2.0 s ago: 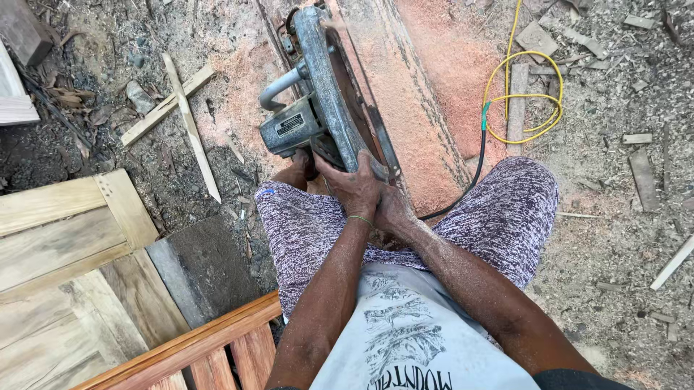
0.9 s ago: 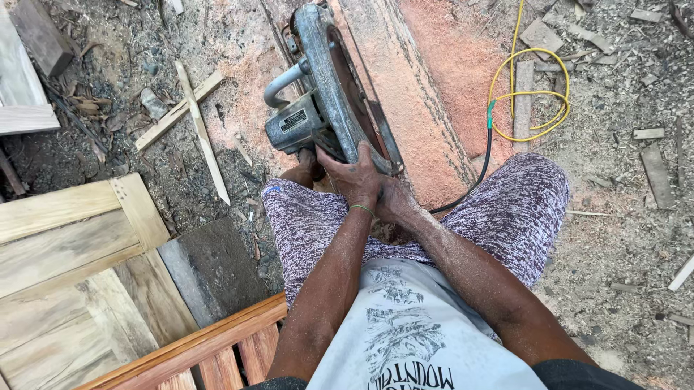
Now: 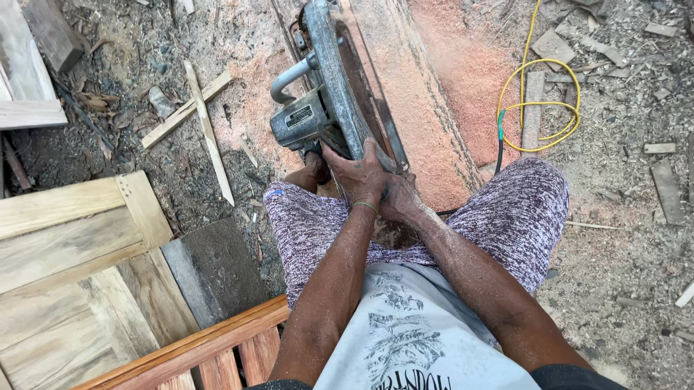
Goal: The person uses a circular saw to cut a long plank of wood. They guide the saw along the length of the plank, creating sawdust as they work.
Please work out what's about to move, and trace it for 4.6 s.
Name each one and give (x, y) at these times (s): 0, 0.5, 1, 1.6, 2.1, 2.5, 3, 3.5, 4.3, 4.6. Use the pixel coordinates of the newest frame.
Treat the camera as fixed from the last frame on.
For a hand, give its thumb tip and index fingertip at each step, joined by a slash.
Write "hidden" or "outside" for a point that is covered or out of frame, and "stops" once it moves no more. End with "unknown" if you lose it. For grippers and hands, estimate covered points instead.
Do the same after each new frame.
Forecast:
large grey circular saw: (334, 89) (334, 89) (332, 84) (332, 80) (330, 78) (331, 77) (331, 74) (329, 69) (335, 100) (334, 96)
black and yellow power cord: (501, 116) (501, 116) (501, 116) (501, 116) (501, 116) (501, 116) (501, 116) (501, 116) (474, 149) (492, 79)
left hand: (370, 140)/(320, 141) (369, 138)/(322, 140) (369, 135)/(321, 137) (368, 131)/(318, 128) (366, 124)/(317, 127) (363, 128)/(319, 127) (366, 124)/(316, 125) (364, 120)/(315, 123) stops
right hand: (365, 199)/(370, 181) (367, 191)/(381, 173) (364, 186)/(375, 171) (360, 187)/(372, 166) (359, 182)/(373, 162) (358, 184)/(373, 165) (357, 182)/(371, 165) (357, 175)/(368, 163) (452, 161)/(469, 123) (363, 182)/(379, 163)

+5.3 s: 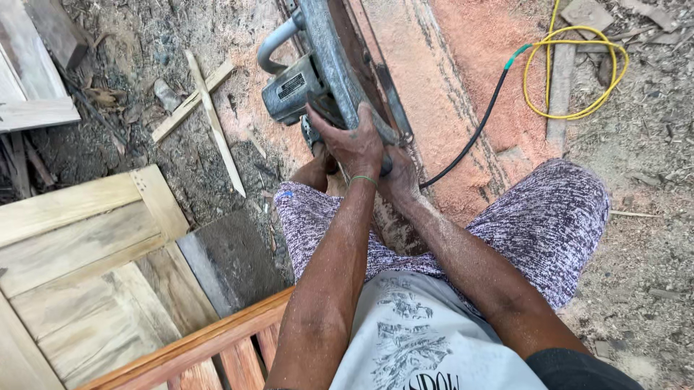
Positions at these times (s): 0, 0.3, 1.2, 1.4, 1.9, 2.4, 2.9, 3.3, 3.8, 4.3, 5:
large grey circular saw: (330, 65) (325, 62) (326, 72) (329, 76) (327, 74) (326, 65) (323, 53) (321, 51) (335, 91) (343, 99) (327, 59)
left hand: (364, 103)/(304, 102) (363, 101)/(303, 101) (360, 104)/(308, 88) (368, 123)/(324, 101) (378, 130)/(332, 111) (360, 96)/(318, 81) (357, 81)/(316, 67) (356, 75)/(314, 62) (367, 106)/(324, 87) (374, 132)/(335, 114) (351, 65)/(308, 44)
right hand: (366, 164)/(382, 152) (364, 164)/(381, 153) (360, 163)/(365, 144) (361, 170)/(368, 154) (362, 165)/(373, 156) (369, 165)/(377, 152) (368, 156)/(376, 139) (362, 150)/(371, 135) (366, 184)/(378, 166) (377, 201)/(382, 186) (356, 147)/(367, 128)

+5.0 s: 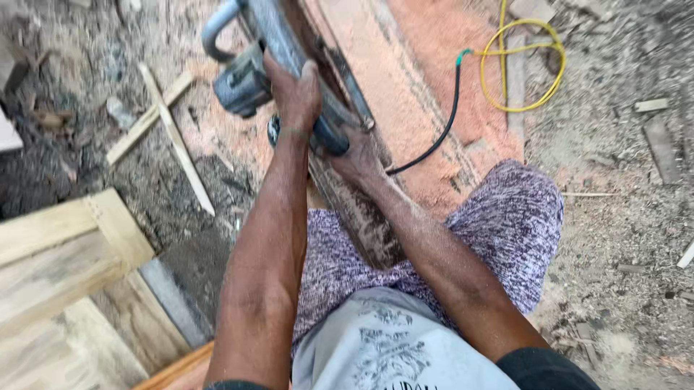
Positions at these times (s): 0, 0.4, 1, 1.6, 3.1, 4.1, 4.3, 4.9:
large grey circular saw: (284, 54) (287, 66) (297, 77) (324, 132) (321, 136) (323, 128) (316, 125) (285, 140)
left hand: (309, 59)/(262, 41) (316, 80)/(273, 61) (332, 95)/(285, 77) (361, 164)/(314, 141) (362, 167)/(315, 156) (365, 165)/(321, 150) (366, 161)/(320, 146) (343, 165)/(296, 149)
right hand: (323, 145)/(333, 125) (331, 166)/(347, 143) (345, 177)/(352, 150) (364, 229)/(375, 213) (367, 240)/(374, 225) (373, 233)/(370, 220) (372, 233)/(374, 218) (360, 228)/(365, 206)

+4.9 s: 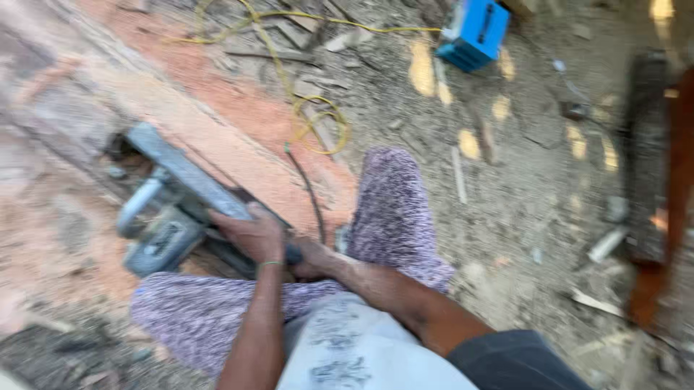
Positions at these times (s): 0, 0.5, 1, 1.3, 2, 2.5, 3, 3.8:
large grey circular saw: (190, 200) (191, 170) (180, 143) (187, 147) (164, 131) (149, 129) (149, 129) (155, 120)
left hand: (256, 194)/(209, 198) (253, 179)/(208, 183) (221, 154)/(175, 159) (226, 150)/(179, 160) (223, 156)/(179, 155) (213, 150)/(170, 148) (210, 145)/(167, 142) (208, 144)/(165, 141)
right hand: (285, 254)/(280, 234) (278, 241)/(277, 224) (267, 223)/(263, 204) (263, 228)/(262, 205) (240, 221)/(239, 195) (236, 222)/(236, 197) (233, 213)/(230, 194) (228, 208)/(232, 181)

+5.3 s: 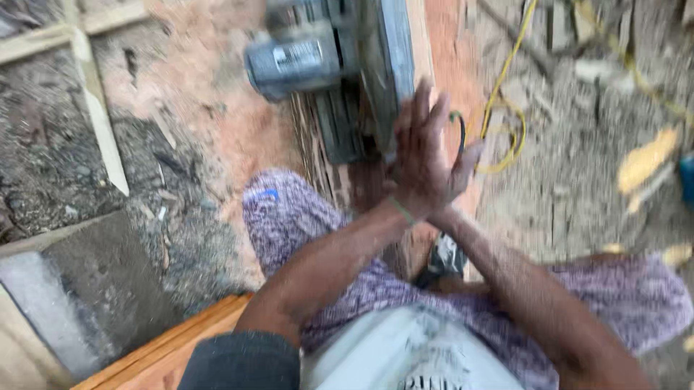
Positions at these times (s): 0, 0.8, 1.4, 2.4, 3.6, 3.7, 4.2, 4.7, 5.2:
large grey circular saw: (352, 65) (380, 47) (376, 34) (390, 43) (379, 49) (384, 43) (378, 50) (381, 46) (372, 43)
left hand: (479, 142)/(437, 96) (375, 61)/(381, 56) (365, 43)/(370, 50) (359, 41)/(371, 33) (358, 45)/(364, 29) (360, 46)/(365, 29) (351, 50)/(355, 34) (358, 51)/(364, 29) (354, 43)/(365, 29)
right hand: (394, 183)/(402, 163) (384, 179)/(392, 163) (378, 170)/(387, 149) (388, 175)/(404, 147) (384, 172)/(400, 146) (382, 172)/(394, 147) (386, 183)/(395, 153) (384, 175)/(397, 149) (381, 174)/(394, 147)

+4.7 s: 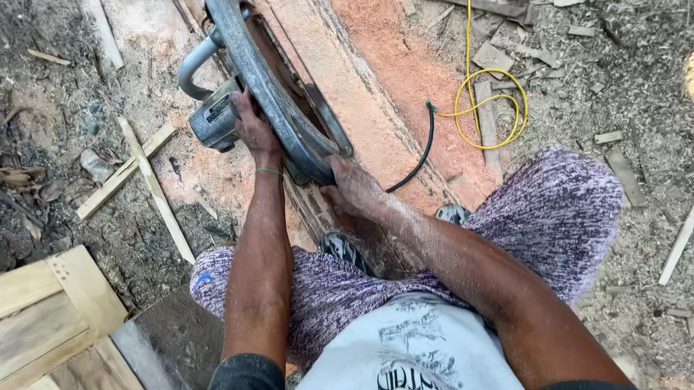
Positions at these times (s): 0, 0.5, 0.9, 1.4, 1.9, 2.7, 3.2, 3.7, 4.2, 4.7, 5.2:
large grey circular saw: (262, 89) (258, 89) (252, 77) (253, 75) (256, 70) (249, 67) (250, 62) (248, 61) (244, 59) stops
left hand: (232, 101)/(252, 82) (228, 97)/(252, 81) (226, 87)/(245, 71) (223, 86)/(243, 69) (227, 82)/(247, 66) (221, 76)/(241, 61) (218, 72)/(240, 59) (218, 71)/(238, 57) (216, 70)/(237, 56) (213, 63)/(236, 50) (214, 64)/(235, 49)
right hand: (324, 190)/(328, 163) (324, 190)/(326, 163) (323, 179)/(325, 143) (319, 177)/(323, 141) (317, 175)/(321, 144) (319, 167)/(317, 137) (317, 166)/(314, 137) (315, 165)/(313, 134) (316, 164)/(313, 133) (314, 163)/(311, 132) (311, 166)/(310, 134)

